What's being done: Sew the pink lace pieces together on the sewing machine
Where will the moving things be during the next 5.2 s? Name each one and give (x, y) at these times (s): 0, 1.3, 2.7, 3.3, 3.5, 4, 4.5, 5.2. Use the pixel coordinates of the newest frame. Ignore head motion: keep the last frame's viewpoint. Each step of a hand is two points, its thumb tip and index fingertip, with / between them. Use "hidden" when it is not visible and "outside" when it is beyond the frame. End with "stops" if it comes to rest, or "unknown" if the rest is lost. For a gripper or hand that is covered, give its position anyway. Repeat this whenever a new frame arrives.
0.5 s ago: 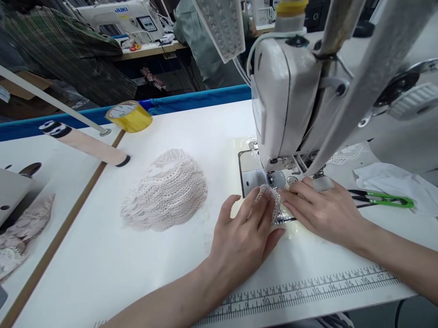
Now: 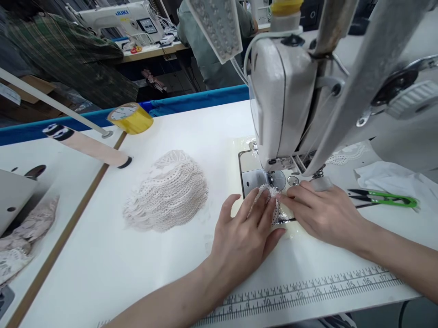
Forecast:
left hand: (282, 224)/(278, 201) (283, 224)/(275, 205) (281, 214)/(277, 190) stops
right hand: (293, 201)/(281, 196) (284, 199)/(277, 201) (291, 193)/(279, 184) (292, 193)/(281, 188) (291, 194)/(280, 185) stops

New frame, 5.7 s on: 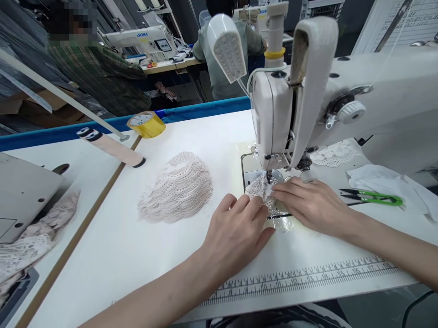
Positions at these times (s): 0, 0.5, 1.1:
left hand: (270, 221)/(265, 214) (253, 194)/(258, 194) (271, 188)/(272, 185)
right hand: (289, 197)/(274, 195) (277, 195)/(271, 192) (281, 180)/(277, 179)

